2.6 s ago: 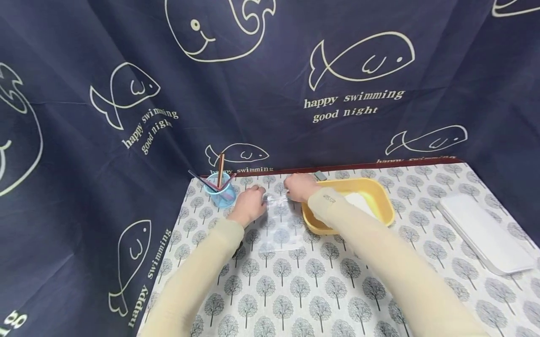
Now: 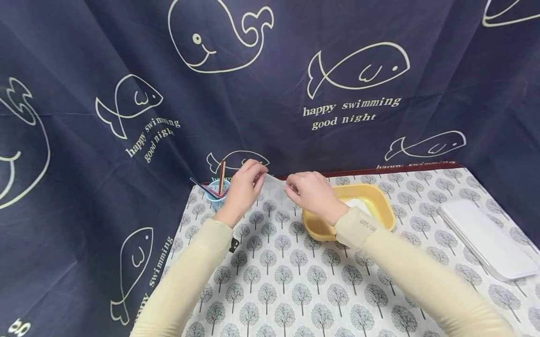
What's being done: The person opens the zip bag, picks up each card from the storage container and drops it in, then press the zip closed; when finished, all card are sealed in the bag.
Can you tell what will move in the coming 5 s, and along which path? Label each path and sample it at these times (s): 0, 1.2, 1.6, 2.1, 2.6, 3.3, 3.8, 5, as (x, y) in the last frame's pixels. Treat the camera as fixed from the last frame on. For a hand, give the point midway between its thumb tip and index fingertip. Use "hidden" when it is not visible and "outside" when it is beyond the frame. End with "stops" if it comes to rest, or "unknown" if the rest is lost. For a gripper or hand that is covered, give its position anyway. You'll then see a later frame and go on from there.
left hand: (270, 173) (279, 185) (282, 186) (281, 189) (276, 192) (277, 191) (277, 191) (267, 199)
right hand: (293, 187) (291, 191) (292, 192) (293, 194) (292, 197) (280, 190) (281, 188) (293, 183)

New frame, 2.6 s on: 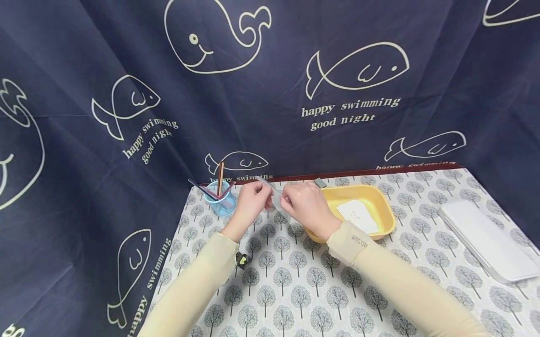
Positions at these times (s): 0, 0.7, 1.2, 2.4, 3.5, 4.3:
left hand: (275, 193) (275, 192) (276, 192) (265, 201) (262, 204) (265, 182)
right hand: (290, 198) (279, 191) (280, 189) (292, 184) (291, 189) (286, 192)

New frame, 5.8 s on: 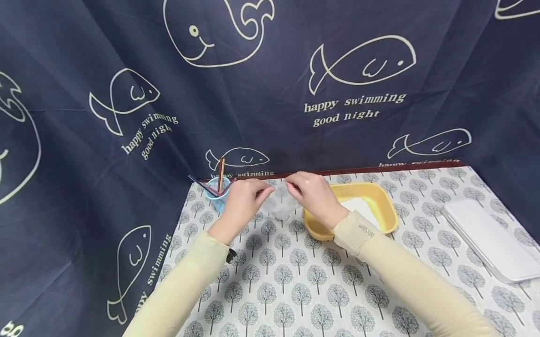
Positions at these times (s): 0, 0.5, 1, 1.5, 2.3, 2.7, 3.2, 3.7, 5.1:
white paper card: (360, 209) (360, 209) (360, 209) (360, 209) (360, 209) (357, 215) (359, 215) (362, 213) (322, 176)
right hand: (292, 182) (290, 186) (317, 182) (353, 188) (358, 209) (361, 210) (360, 210) (364, 201) (344, 175)

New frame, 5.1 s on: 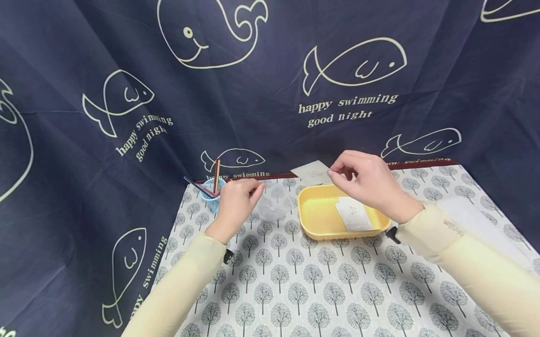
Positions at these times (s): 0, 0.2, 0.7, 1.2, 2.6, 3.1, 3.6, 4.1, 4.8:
white paper card: (313, 174) (299, 180) (285, 192) (280, 198) (278, 197) hidden hidden hidden hidden
right hand: (338, 175) (327, 181) (307, 191) (290, 198) (287, 194) (317, 182) (345, 190) (357, 204) (361, 213)

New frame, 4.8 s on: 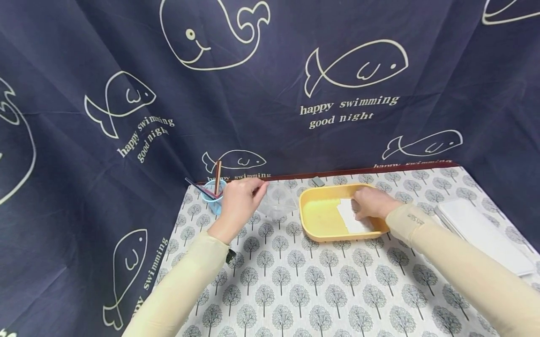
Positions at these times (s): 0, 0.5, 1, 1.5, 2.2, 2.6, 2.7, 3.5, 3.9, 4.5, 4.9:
white paper card: (356, 214) (357, 215) (357, 214) (356, 213) (361, 218) (347, 192) (343, 186) (303, 190) (292, 198) (287, 200) (285, 200)
right hand: (363, 215) (361, 215) (359, 210) (363, 202) (368, 207) (360, 188) (358, 184) (320, 187) (307, 194) (290, 199) (288, 202)

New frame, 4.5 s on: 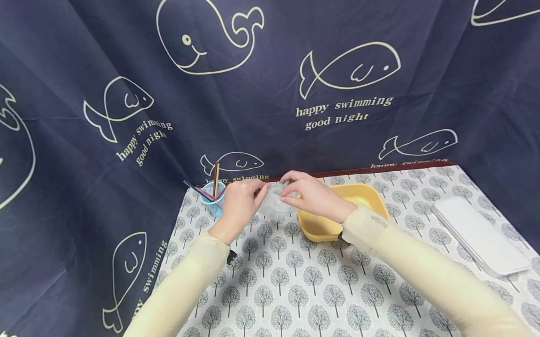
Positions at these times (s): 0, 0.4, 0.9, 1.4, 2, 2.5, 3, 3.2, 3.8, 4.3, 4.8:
right hand: (287, 200) (285, 202) (283, 203) (288, 195) (328, 188) (349, 206) (352, 216) (353, 217) (355, 215) (356, 204) (359, 207)

